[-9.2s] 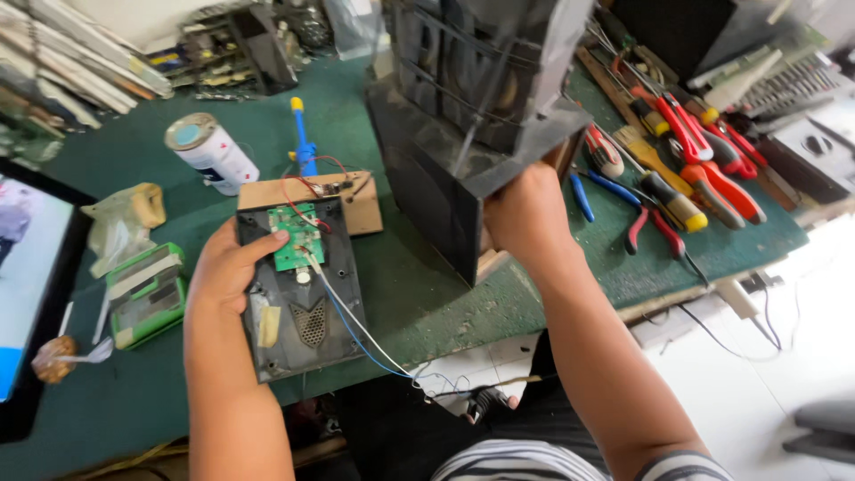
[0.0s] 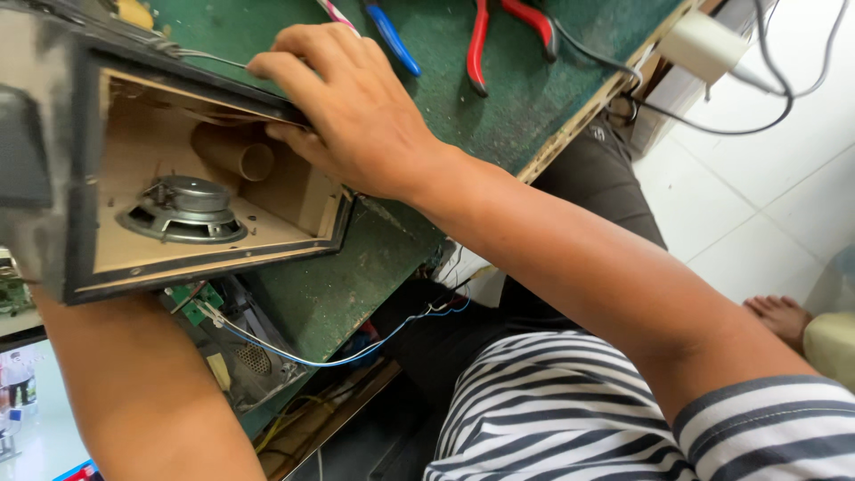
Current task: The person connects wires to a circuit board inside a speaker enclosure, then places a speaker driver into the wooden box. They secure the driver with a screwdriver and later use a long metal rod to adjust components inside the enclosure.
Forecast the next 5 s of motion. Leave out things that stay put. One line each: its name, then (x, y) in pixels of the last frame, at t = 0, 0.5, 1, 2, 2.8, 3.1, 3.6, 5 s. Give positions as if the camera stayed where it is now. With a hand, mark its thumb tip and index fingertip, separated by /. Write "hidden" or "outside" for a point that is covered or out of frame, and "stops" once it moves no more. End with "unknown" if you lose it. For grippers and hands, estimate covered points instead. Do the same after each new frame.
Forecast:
black wooden speaker enclosure: (147, 167) (103, 137) (123, 136) (74, 84) (58, 47) (69, 64) stops
black plastic panel with green circuit board: (238, 341) (238, 341) (238, 341) (238, 341) (238, 341) (238, 341) (238, 341) (201, 359)
small green jack board with white cables: hidden hidden hidden (285, 286) (311, 137) (246, 200) (193, 237) (259, 212)
right hand: (268, 123)/(260, 69) (229, 194)/(172, 139) (252, 176)/(203, 148) (258, 210)/(242, 210) (150, 15)/outside (106, 71)/(40, 60) (107, 160)/(20, 171) (204, 165)/(179, 164)

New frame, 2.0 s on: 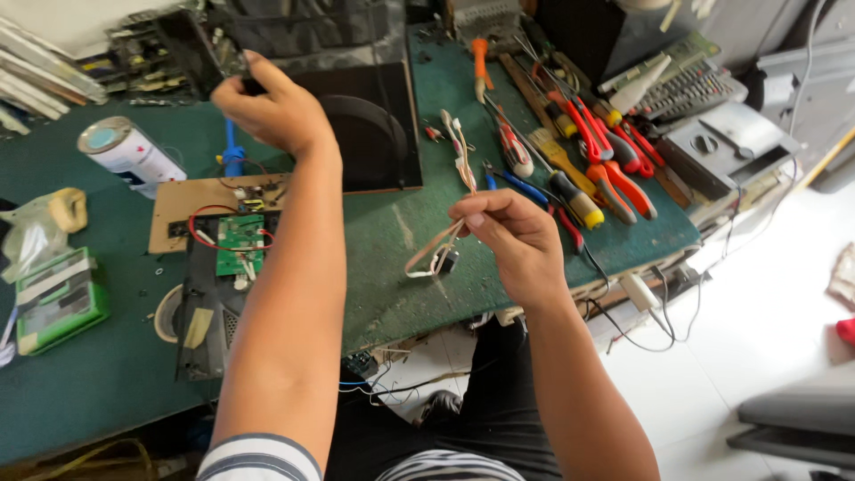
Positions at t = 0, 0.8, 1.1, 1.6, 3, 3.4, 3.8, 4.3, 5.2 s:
black wooden speaker enclosure: (341, 100) (331, 79) (324, 88) stops
black plastic panel with green circuit board: (216, 297) (216, 297) (216, 297) (216, 297) (248, 291) (331, 297) (321, 297) (321, 297) (327, 300)
small green jack board with white cables: (444, 259) (411, 209) (392, 212) (378, 208) (384, 224) (383, 227) (380, 233) (376, 183) (380, 185)
left hand: (247, 63)/(249, 85) (299, 83)/(261, 81) (276, 88)/(251, 86) (254, 151)/(250, 137) (181, 282)/(195, 273) (279, 296)/(280, 285) (269, 291)/(249, 276) (315, 227)/(321, 221) (264, 267)/(266, 269)
right hand: (471, 215)/(462, 210) (392, 103)/(408, 72) (395, 115)/(381, 93) (360, 144)/(327, 119) (382, 180)/(365, 170) (369, 197)/(365, 189) (359, 218)/(355, 209) (334, 232)/(331, 222) (297, 241)/(293, 231)

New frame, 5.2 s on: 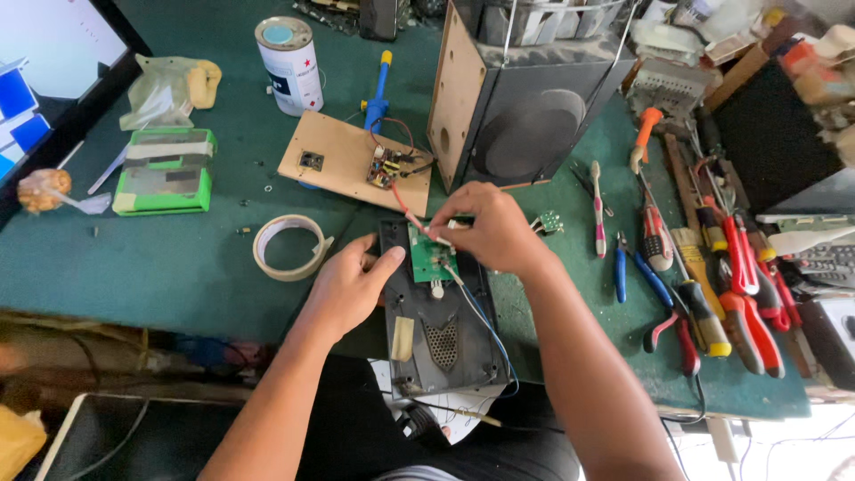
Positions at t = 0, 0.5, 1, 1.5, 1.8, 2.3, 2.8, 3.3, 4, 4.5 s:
left hand: (402, 250)/(385, 244) (425, 243)/(411, 215) (422, 242)/(413, 216) (425, 243)/(416, 214) (425, 243)/(413, 215) (427, 240)/(417, 211) stops
right hand: (434, 235)/(434, 223) (442, 243)/(443, 231) (439, 241)/(443, 238) (444, 238)/(446, 237) (441, 243)/(446, 238) (445, 242)/(451, 239) (447, 242)/(456, 240) (448, 239)/(450, 239) stops

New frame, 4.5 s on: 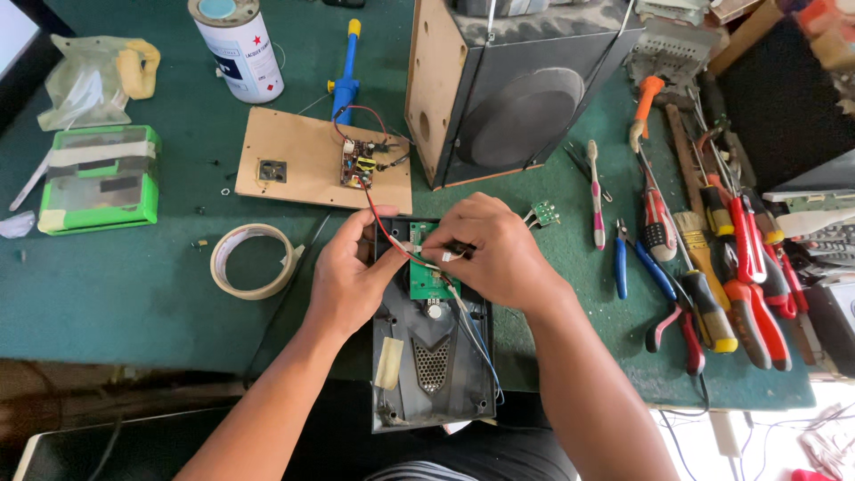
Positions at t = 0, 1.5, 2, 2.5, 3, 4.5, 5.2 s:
black plastic panel with green circuit board: (433, 325) (419, 317) stops
small green jack board with white cables: (544, 214) (546, 218) (552, 216) (498, 270) (551, 220) stops
left hand: (408, 247)/(392, 213) (394, 240)/(376, 207) (387, 237)/(373, 210) (390, 236)/(363, 211) (384, 229)/(379, 210) (408, 250)/(384, 205) (411, 251)/(385, 207)
right hand: (429, 250)/(428, 248) (467, 282)/(468, 239) (479, 248)/(491, 209) (479, 243)/(486, 224) (451, 282)/(452, 271) (468, 261)/(464, 253) (464, 263)/(462, 255)

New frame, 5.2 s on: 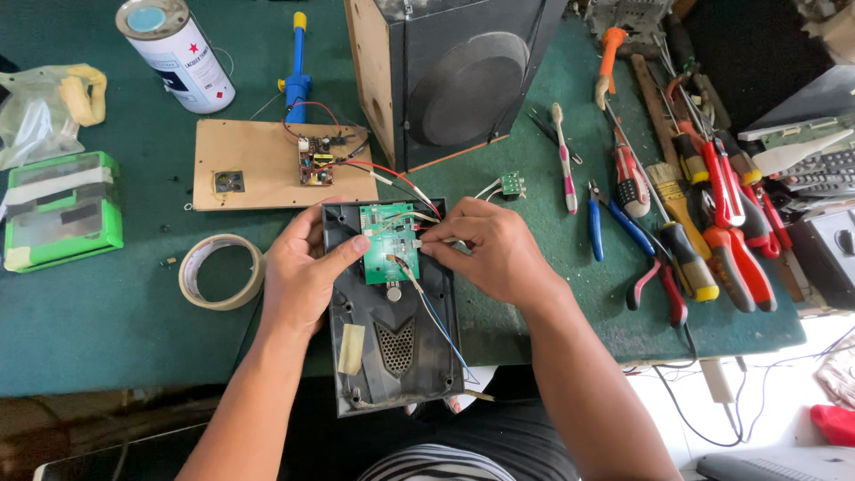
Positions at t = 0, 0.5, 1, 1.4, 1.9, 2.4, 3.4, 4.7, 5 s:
black plastic panel with green circuit board: (393, 307) (395, 307) (395, 308) (393, 308) (390, 306) (389, 306) (401, 311) (361, 307) (352, 311)
left hand: (372, 241)/(343, 200) (372, 239)/(343, 199) (372, 240)/(340, 203) (381, 242)/(333, 186) (404, 240)/(365, 207) (406, 241)/(372, 208) (315, 259)/(289, 233) (300, 280)/(282, 246) (304, 279)/(286, 245)
right hand: (426, 246)/(423, 238) (424, 247)/(419, 235) (420, 248)/(420, 242) (415, 252)/(419, 243) (411, 247)/(414, 241) (411, 246)/(417, 240) (507, 217)/(526, 150) (493, 197)/(498, 169) (484, 212)/(495, 182)

